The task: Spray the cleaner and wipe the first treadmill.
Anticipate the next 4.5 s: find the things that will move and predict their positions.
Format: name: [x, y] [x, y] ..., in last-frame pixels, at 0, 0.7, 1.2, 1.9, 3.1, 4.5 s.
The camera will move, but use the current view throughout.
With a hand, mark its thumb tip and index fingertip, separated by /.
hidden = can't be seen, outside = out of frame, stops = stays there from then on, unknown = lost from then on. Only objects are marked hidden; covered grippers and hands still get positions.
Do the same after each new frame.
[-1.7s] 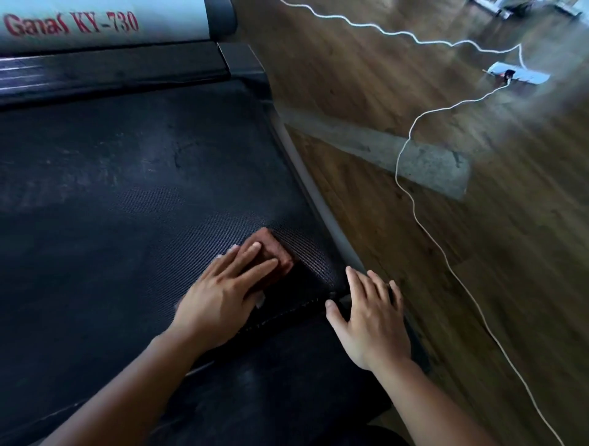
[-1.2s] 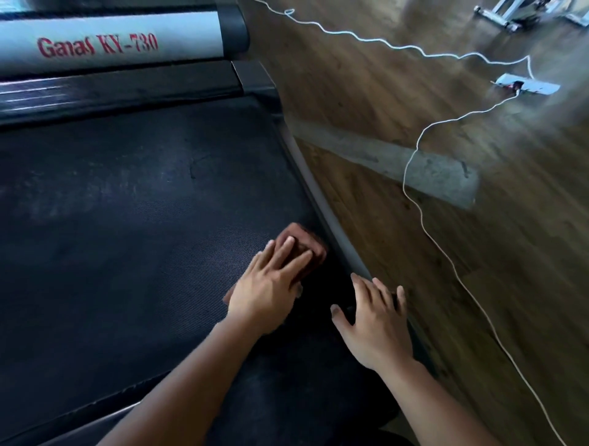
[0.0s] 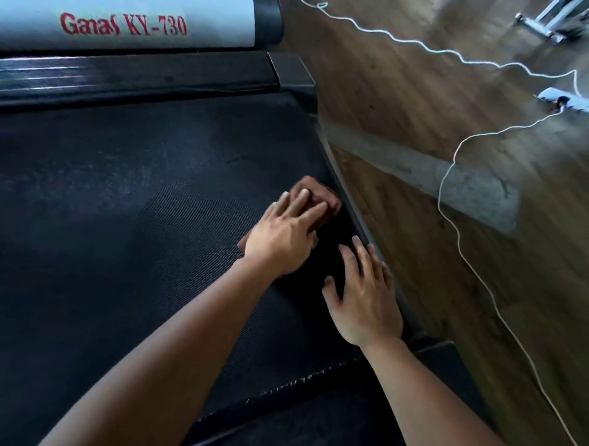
folded brown cloth: [304, 208] [330, 205] [303, 166] [221, 256] [21, 256] outside
left hand: [313, 229]/[322, 198] [333, 224]/[354, 203] [312, 185]/[322, 160] [235, 283]/[237, 247] [45, 275]/[30, 240] outside
right hand: [329, 278]/[341, 248] [330, 278]/[342, 250] [330, 278]/[343, 249] [330, 279]/[341, 249] [164, 254]/[174, 225] [152, 227]/[172, 191]

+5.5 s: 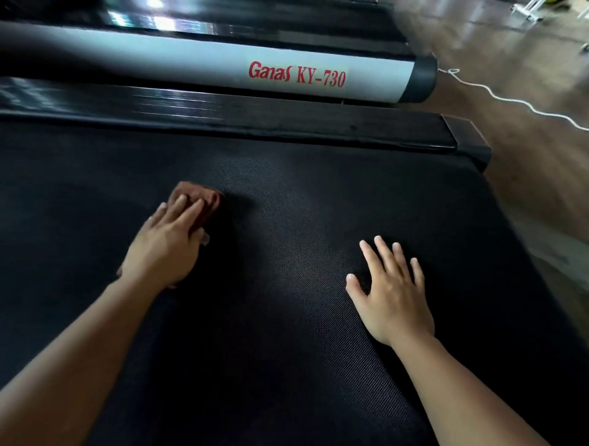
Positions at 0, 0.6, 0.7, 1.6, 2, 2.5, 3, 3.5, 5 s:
folded brown cloth: [188, 210] [316, 188] [321, 212] [311, 240] [212, 225] [275, 293] [296, 232] [455, 276] [322, 185]
left hand: [198, 232]/[197, 200] [325, 210]/[333, 182] [326, 234]/[336, 204] [320, 268]/[330, 236] [228, 241]/[225, 209] [285, 322]/[296, 286] [321, 248]/[317, 225] [479, 311]/[489, 276] [331, 197]/[333, 176]
right hand: [351, 275]/[366, 239] [350, 274]/[365, 239] [350, 274]/[365, 239] [350, 275]/[365, 240] [351, 274]/[367, 240] [353, 274]/[369, 240] [397, 276]/[399, 251] [503, 285]/[506, 264] [498, 283]/[503, 263]

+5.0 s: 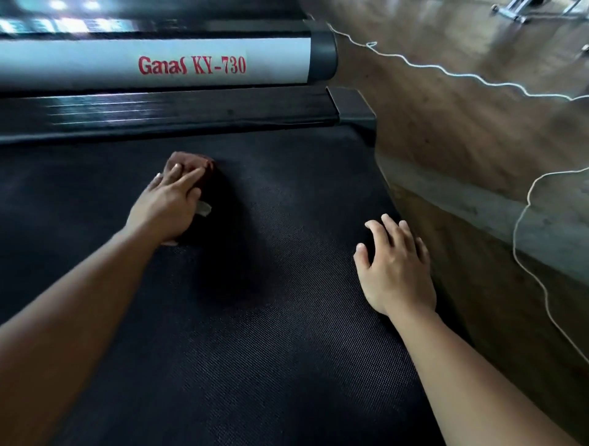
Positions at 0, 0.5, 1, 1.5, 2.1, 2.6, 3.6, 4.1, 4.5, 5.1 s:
folded brown cloth: [184, 177] [301, 143] [288, 160] [345, 133] [345, 133] [362, 163] [349, 201] [373, 247] [406, 312] [416, 261]
left hand: [196, 188]/[199, 165] [319, 156]/[325, 140] [287, 176]/[298, 153] [355, 150]/[363, 134] [338, 144]/[359, 128] [361, 181]/[384, 167] [358, 220]/[377, 199] [392, 272]/[404, 244] [427, 341]/[443, 309] [433, 282]/[445, 259]
right hand: [362, 247]/[371, 226] [363, 245]/[372, 224] [363, 246]/[372, 223] [364, 244]/[371, 225] [363, 246]/[373, 226] [363, 245]/[372, 225] [372, 248]/[374, 234] [423, 341]/[427, 310] [484, 428]/[487, 379] [490, 441]/[492, 386]

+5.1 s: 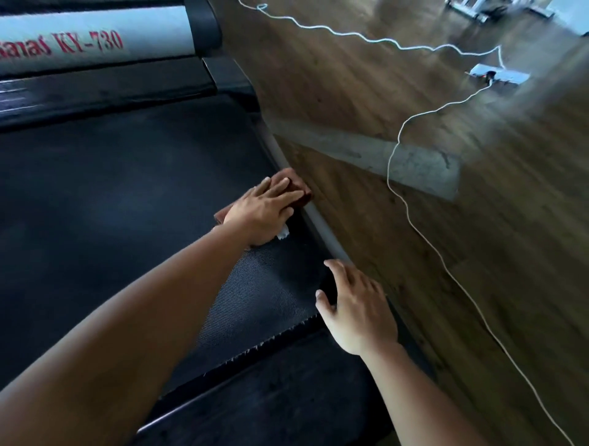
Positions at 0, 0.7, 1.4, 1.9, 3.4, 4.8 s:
folded brown cloth: [278, 195] [273, 276] [209, 317] [153, 320] [42, 365] [17, 360]
left hand: [290, 207]/[299, 190] [273, 296]/[295, 272] [221, 347]/[236, 310] [170, 340]/[175, 302] [25, 388]/[32, 350] outside
right hand: [320, 292]/[329, 264] [340, 290]/[339, 268] [328, 294]/[333, 275] [240, 298]/[245, 280] [152, 330]/[161, 292] outside

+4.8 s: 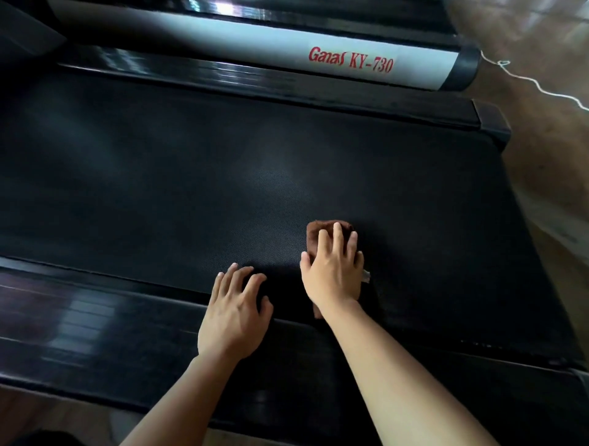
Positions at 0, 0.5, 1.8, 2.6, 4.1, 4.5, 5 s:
folded brown cloth: [329, 250] [329, 252] [105, 249] [55, 284] [58, 283] [154, 248] [350, 188]
clear spray bottle with white and red trigger: hidden hidden outside outside outside [13, 232] [250, 189]
left hand: [263, 297]/[261, 280] [264, 299]/[263, 280] outside outside outside [20, 168]/[13, 155] [286, 124]/[276, 111]
right hand: [303, 256]/[322, 235] [312, 267]/[323, 243] [99, 262]/[95, 236] [38, 306]/[44, 276] [52, 297]/[46, 271] [150, 250]/[148, 226] [341, 192]/[347, 163]

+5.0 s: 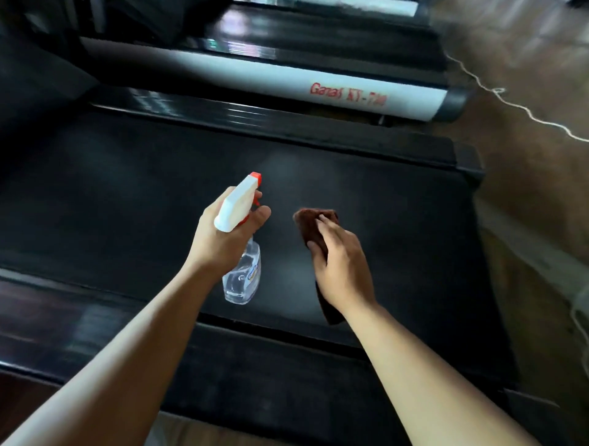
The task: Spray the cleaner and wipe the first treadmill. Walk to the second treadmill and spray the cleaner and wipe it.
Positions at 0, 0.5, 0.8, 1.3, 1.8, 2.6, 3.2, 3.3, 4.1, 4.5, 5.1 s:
folded brown cloth: [319, 244] outside outside hidden hidden hidden hidden hidden outside outside outside
clear spray bottle with white and red trigger: [241, 250] [463, 175] hidden hidden hidden hidden hidden hidden outside outside outside
left hand: [267, 209]/[260, 199] [581, 82]/[545, 60] unknown
right hand: [312, 247]/[318, 224] outside unknown

